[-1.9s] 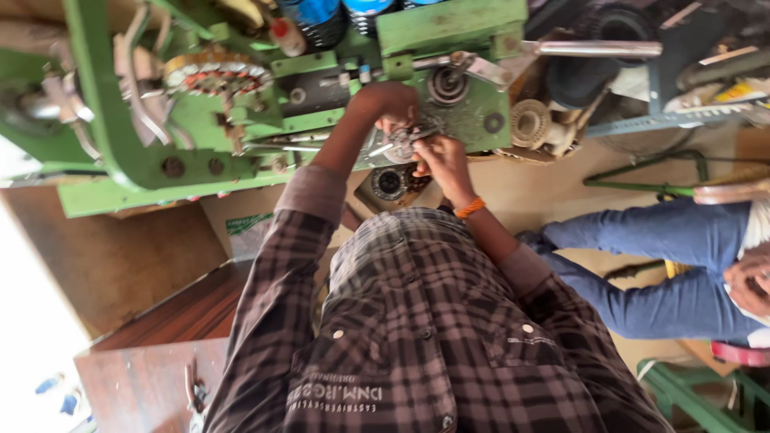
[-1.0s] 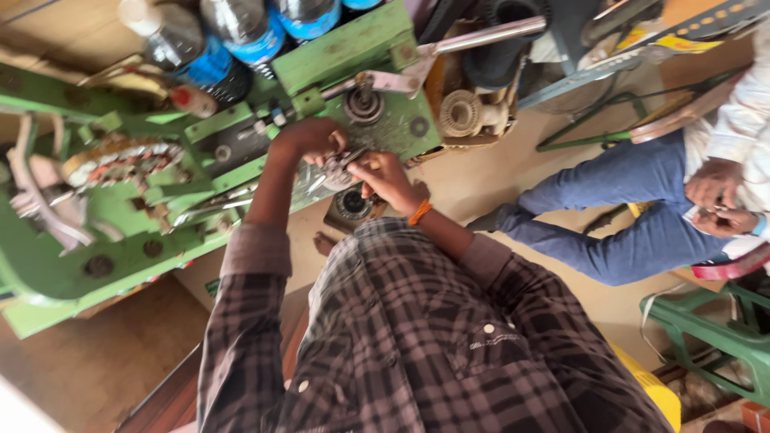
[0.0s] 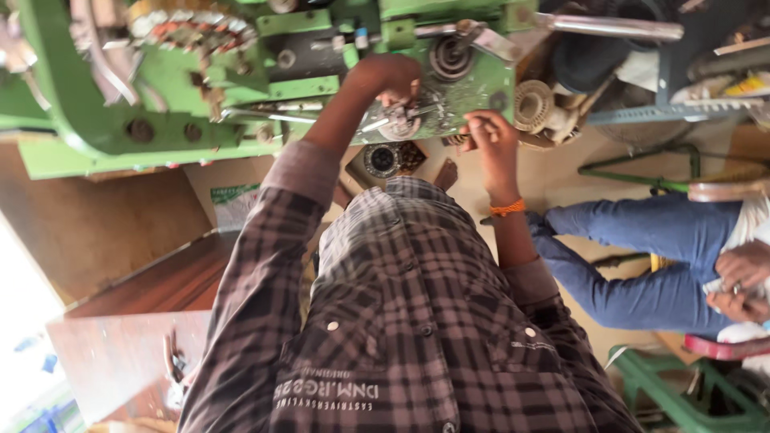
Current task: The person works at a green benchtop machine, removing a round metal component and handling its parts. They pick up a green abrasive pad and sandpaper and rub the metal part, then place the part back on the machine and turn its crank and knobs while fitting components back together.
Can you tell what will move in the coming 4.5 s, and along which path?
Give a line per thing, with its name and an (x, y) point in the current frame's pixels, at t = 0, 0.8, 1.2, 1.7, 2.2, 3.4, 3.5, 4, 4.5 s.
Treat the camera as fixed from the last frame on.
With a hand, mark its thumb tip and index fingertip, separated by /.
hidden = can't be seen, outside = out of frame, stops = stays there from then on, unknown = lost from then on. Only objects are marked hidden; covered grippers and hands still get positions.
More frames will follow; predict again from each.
small metal pin: (464, 129) (431, 106) (455, 94) hidden hidden hidden hidden hidden hidden
left hand: (397, 102)/(415, 106) (370, 165)/(373, 159) (364, 189)/(361, 184) (336, 254)/(336, 251) (345, 262)/(344, 260) (399, 258)/(397, 255) (386, 256)/(382, 252) (435, 274)/(430, 271) (416, 303)/(412, 297)
right hand: (472, 122)/(467, 119) (430, 109)/(423, 96) (447, 88)/(442, 85) (343, 137)/(332, 137) (315, 181)/(313, 181) (368, 156)/(370, 151) (359, 159)/(364, 154) (350, 200)/(358, 192) (309, 221)/(325, 214)

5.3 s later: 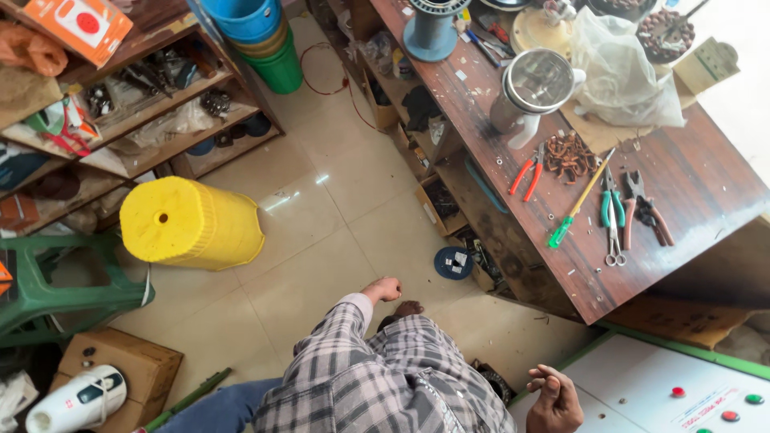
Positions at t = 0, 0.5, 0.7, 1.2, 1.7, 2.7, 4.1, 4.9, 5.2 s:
left hand: (404, 295)/(406, 292) (427, 320)/(426, 312) (408, 315)/(412, 312) (404, 301)/(406, 296) (388, 288)/(389, 281) (366, 309)/(369, 302) (383, 216)/(385, 215) (446, 281)/(448, 284) (481, 311)/(479, 311)
right hand: (553, 376)/(544, 367) (553, 369)/(543, 362) (550, 374)/(541, 366) (537, 362)/(528, 357) (548, 358)/(537, 353) (528, 326)/(518, 327) (494, 260)/(489, 257) outside/(500, 430) outside/(514, 432)

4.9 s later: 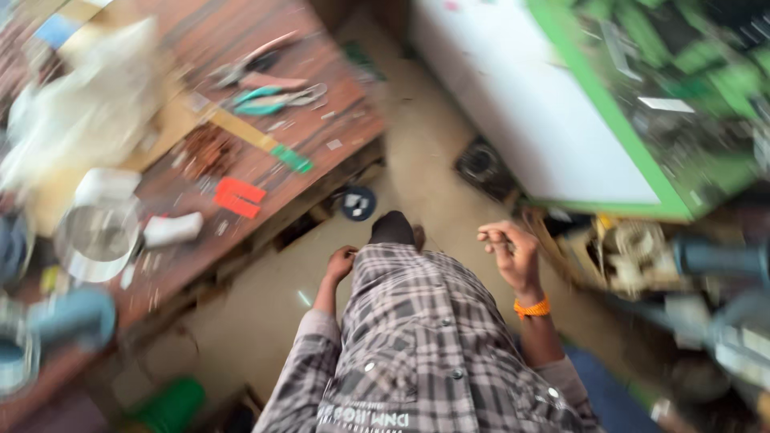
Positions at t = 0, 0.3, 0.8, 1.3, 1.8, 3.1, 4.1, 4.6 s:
round metal component with rod: hidden hidden hidden (632, 126) (632, 126) (654, 135) (673, 129) (672, 128)
small metal pin: hidden hidden hidden hidden (622, 155) (674, 149) (710, 136) hidden
left hand: (361, 246)/(364, 241) (386, 210)/(388, 208) (450, 153)/(453, 156) (499, 113)/(497, 118) (619, 127)/(658, 101) (667, 149)/(695, 136) (671, 148)/(708, 136) (663, 144)/(697, 132)
right hand: (490, 228)/(481, 228) (483, 222)/(480, 219) (498, 212)/(495, 209) (532, 238)/(533, 236) (621, 166)/(628, 159) (668, 143)/(671, 136) (715, 140)/(715, 133) (617, 174)/(611, 173)

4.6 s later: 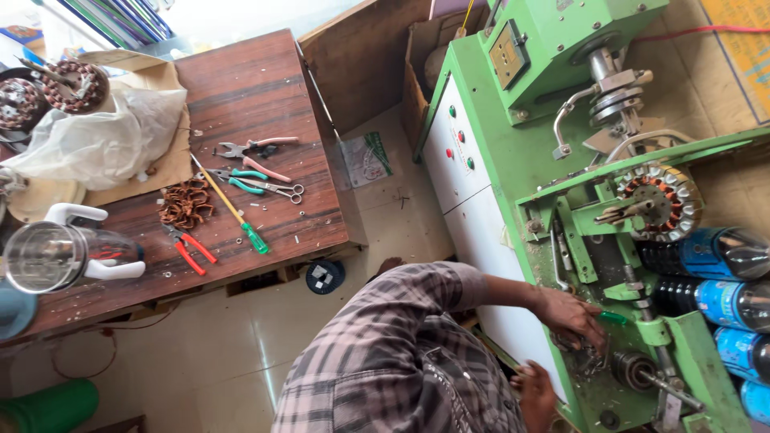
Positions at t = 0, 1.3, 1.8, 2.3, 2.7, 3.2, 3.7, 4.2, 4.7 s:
round metal component with rod: (584, 351) (575, 331) stops
left hand: (579, 358)/(609, 361) (460, 311)/(460, 310) (483, 295)/(476, 300) (464, 312)/(457, 320) (431, 256)/(429, 263) (435, 286)/(437, 285) (420, 273)/(427, 270) (424, 281)/(424, 277) (426, 291)/(426, 285)
right hand: (539, 365)/(536, 360) outside/(457, 429) (434, 418)/(427, 404) (434, 432)/outside outside/(429, 432) (465, 432)/(471, 427) (532, 408)/(530, 402) (562, 404)/(557, 395) (587, 374)/(582, 367)

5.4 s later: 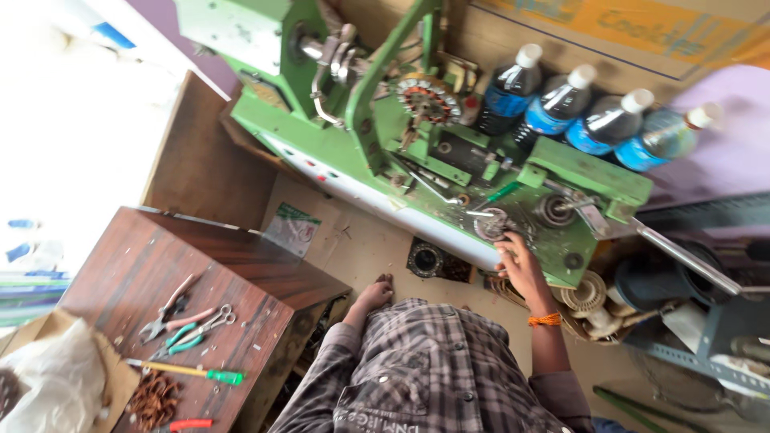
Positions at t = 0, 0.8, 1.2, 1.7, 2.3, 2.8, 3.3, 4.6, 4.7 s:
worn printed paper booklet: hidden hidden hidden hidden (467, 59) (485, 234) (490, 264) (445, 236) (449, 244)
small metal pin: (530, 239) (513, 229) (511, 236) hidden hidden hidden hidden hidden hidden
left hand: (403, 288)/(401, 284) (403, 289)/(402, 288) (405, 295)/(404, 293) (406, 287)/(403, 281) (381, 287)/(381, 283) (419, 248)/(432, 197) (460, 264)/(468, 240) (423, 241)/(439, 240) (426, 245)/(439, 250)
right hand: (502, 249)/(503, 235) (510, 224)/(510, 230) (514, 235)/(506, 236) (489, 50)/(492, 51) (460, 55)/(469, 38) (535, 223)/(537, 209) (518, 283)/(533, 249) (508, 282)/(496, 265) (513, 284)/(529, 267)

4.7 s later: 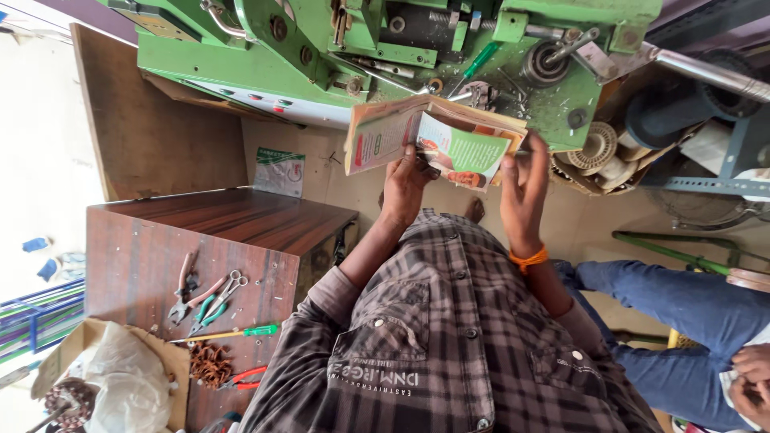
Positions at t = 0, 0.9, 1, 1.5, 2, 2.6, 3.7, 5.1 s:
worn printed paper booklet: (431, 138) (454, 144) (470, 160) (497, 162) (471, 158) (456, 174) (470, 157) hidden
left hand: (407, 147)/(424, 147) (433, 139)/(449, 143) (445, 148)/(458, 147) (453, 187)/(461, 134) (454, 164)/(462, 145) (452, 163)/(455, 149) (464, 147)/(461, 136) unknown
right hand: (510, 162)/(526, 137) (487, 208)/(494, 155) (482, 197)/(489, 152) (487, 171)/(523, 115) (482, 155)/(475, 127) (485, 128)/(504, 76) (545, 106)/(554, 72) (589, 146)/(599, 129)

